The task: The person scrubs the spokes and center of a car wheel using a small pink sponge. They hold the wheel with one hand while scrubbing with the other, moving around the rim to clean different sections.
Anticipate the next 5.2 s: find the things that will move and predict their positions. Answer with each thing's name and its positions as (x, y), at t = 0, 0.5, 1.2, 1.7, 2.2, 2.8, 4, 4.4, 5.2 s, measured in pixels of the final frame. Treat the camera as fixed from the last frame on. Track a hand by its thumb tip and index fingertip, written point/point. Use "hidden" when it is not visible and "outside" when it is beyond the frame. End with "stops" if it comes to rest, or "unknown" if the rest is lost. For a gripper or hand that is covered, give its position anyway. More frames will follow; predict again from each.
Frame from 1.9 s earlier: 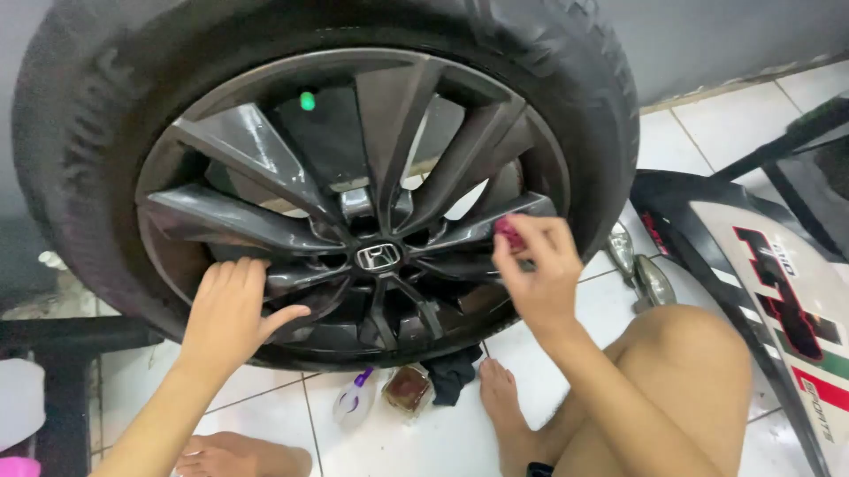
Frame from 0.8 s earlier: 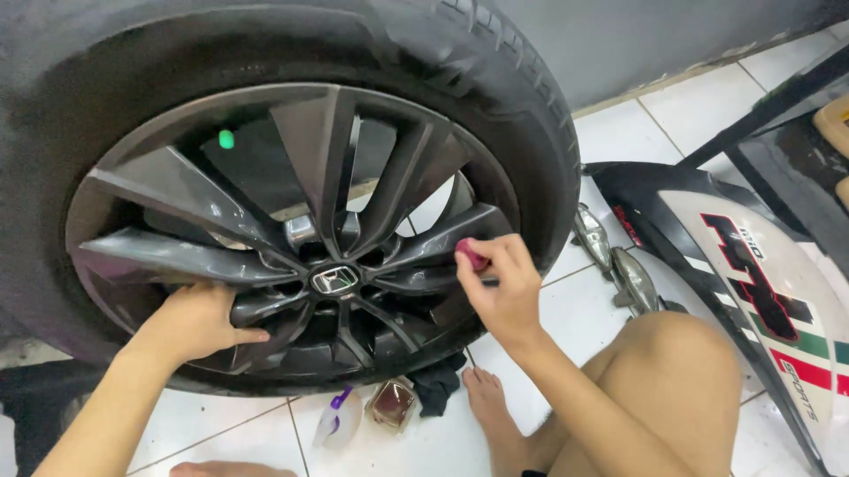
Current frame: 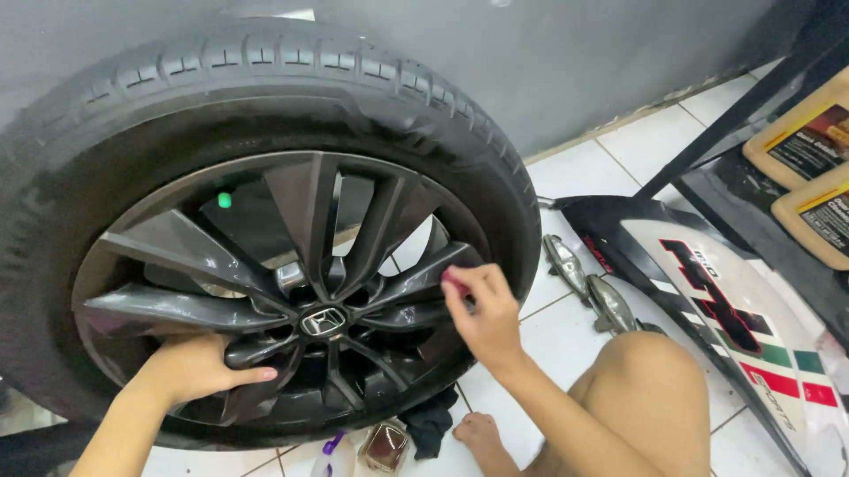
small pink sponge: (454, 281) (452, 275) (422, 268) (412, 262) (398, 283) (372, 302) (365, 302) (348, 319) (291, 302)
left hand: (274, 373)/(253, 332) (266, 366)/(248, 325) (270, 368)/(239, 343) (268, 364)/(242, 341) stops
right hand: (447, 284)/(449, 271) (446, 279)/(448, 269) (417, 272)/(420, 253) (406, 266)/(410, 250) (391, 285)/(395, 276) (370, 304)/(366, 300) (372, 304)/(369, 299) (355, 323)/(353, 321) (297, 301)/(292, 300)

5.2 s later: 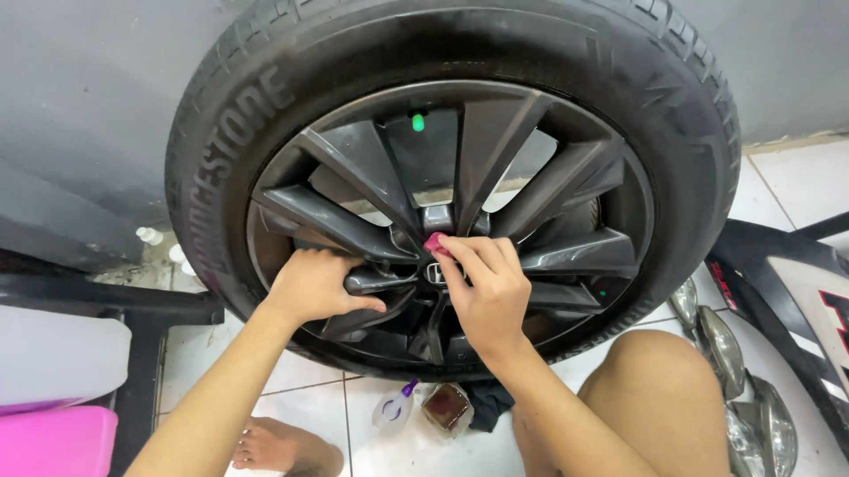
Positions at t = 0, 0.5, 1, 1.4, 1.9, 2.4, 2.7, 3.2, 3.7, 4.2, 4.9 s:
small pink sponge: (436, 245) (465, 242) (481, 207) (474, 211) (478, 190) (475, 159) (473, 147) (466, 149) (439, 226) (432, 207) (444, 254)
right hand: (441, 245)/(440, 244) (465, 242)/(471, 240) (479, 212)/(484, 206) (481, 217)/(478, 212) (483, 192)/(480, 184) (480, 166)/(478, 157) (481, 150)/(481, 143) (469, 147)/(468, 141) (442, 230)/(442, 224) (433, 210)/(439, 208) (446, 260)/(446, 254)

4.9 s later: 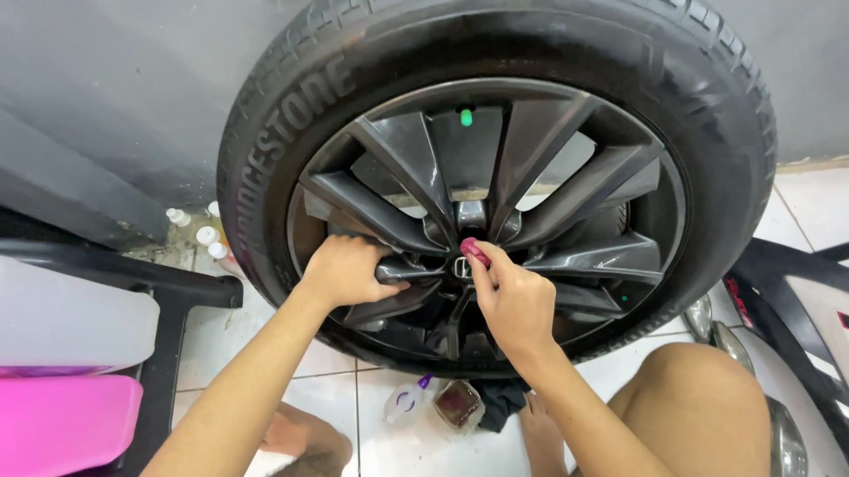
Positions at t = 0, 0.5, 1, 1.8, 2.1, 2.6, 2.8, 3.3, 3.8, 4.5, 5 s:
small pink sponge: (474, 250) (467, 266) (470, 281) (465, 278) (473, 264) (478, 258) (467, 268) (469, 299) (473, 301) (455, 300) (452, 295)
left hand: (404, 288)/(383, 269) (404, 290)/(381, 270) (404, 288)/(384, 269) (410, 292)/(383, 267) (410, 312)/(388, 266) (409, 288)/(393, 259) (405, 288)/(392, 259) (404, 297)/(393, 259) (411, 302)/(394, 257) (398, 292)/(392, 261) (400, 293)/(392, 262)
right hand: (475, 257)/(476, 251) (472, 269)/(471, 267) (476, 291)/(475, 285) (469, 287)/(472, 284) (476, 272)/(478, 269) (480, 264)/(480, 264) (472, 278)/(468, 273) (472, 305)/(473, 304) (475, 310)/(478, 304) (458, 303)/(456, 301) (440, 307)/(455, 286)

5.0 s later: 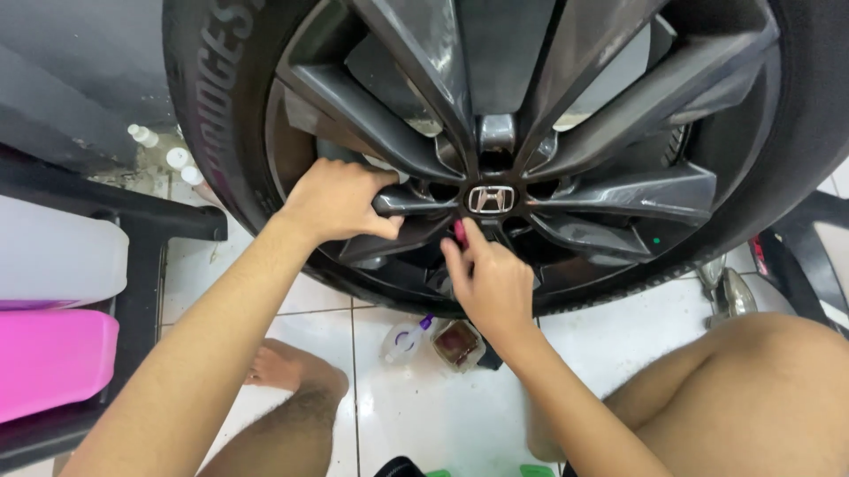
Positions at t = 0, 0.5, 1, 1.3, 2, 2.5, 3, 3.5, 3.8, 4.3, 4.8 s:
small pink sponge: (460, 232) (459, 228) (458, 230) (455, 247) hidden hidden hidden hidden hidden hidden (441, 343)
left hand: (401, 228)/(392, 193) (399, 227)/(390, 194) (402, 226)/(387, 193) (401, 228)/(389, 194) (401, 228)/(385, 196) (407, 231)/(388, 190) (405, 230)/(384, 185) (391, 222)/(379, 190) (397, 220)/(382, 185) (401, 215)/(377, 178) (402, 222)/(386, 178)
right hand: (447, 245)/(464, 222) (453, 237)/(468, 222) (454, 243)/(466, 223) (454, 260)/(458, 236) (465, 301)/(465, 307) (480, 289)/(481, 269) (445, 345)/(445, 347) (449, 347)/(448, 348) (447, 344)/(447, 348) (449, 345)/(450, 352) (444, 360)/(447, 344)

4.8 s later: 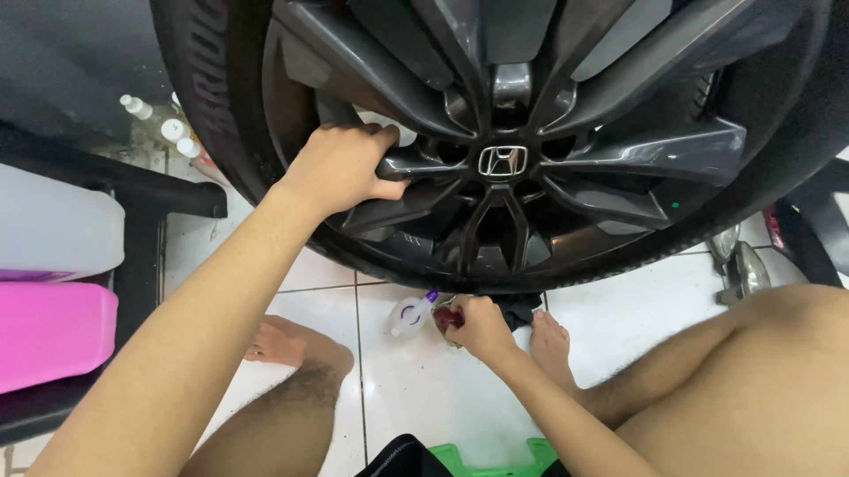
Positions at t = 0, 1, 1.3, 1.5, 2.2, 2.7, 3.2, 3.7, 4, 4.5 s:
small pink sponge: (448, 317) (469, 236) (472, 232) (458, 252) (443, 263) (463, 244) (495, 208) (516, 223) (519, 213) (540, 225)
right hand: (452, 333)/(454, 317) (467, 245)/(475, 229) (470, 242)/(480, 226) (459, 261)/(461, 254) (450, 272)/(442, 263) (468, 249)/(465, 244) (498, 211)/(497, 200) (512, 226)/(522, 221) (516, 217)/(527, 213) (548, 234)/(555, 213)

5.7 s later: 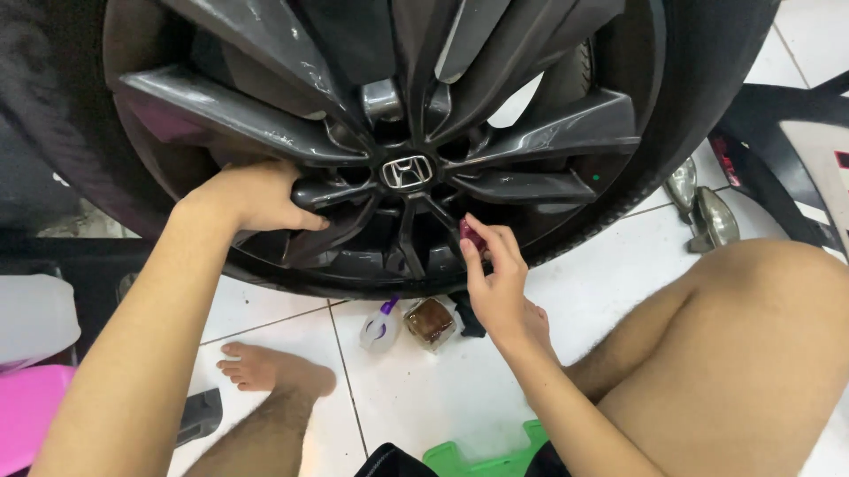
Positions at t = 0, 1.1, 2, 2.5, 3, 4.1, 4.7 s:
small pink sponge: (471, 235) (445, 256) (437, 278) (491, 251) (503, 231) (566, 219) (582, 196)
left hand: (334, 225)/(306, 196) (340, 218)/(309, 196) (335, 215)/(309, 195) (332, 218)/(307, 199) (330, 219)/(315, 186) (326, 221)/(310, 175) (321, 221)/(314, 177)
right hand: (466, 239)/(468, 216) (440, 264)/(446, 249) (433, 284)/(431, 268) (483, 257)/(496, 241) (504, 244)/(503, 229) (561, 218)/(576, 214) (576, 200)/(589, 183)

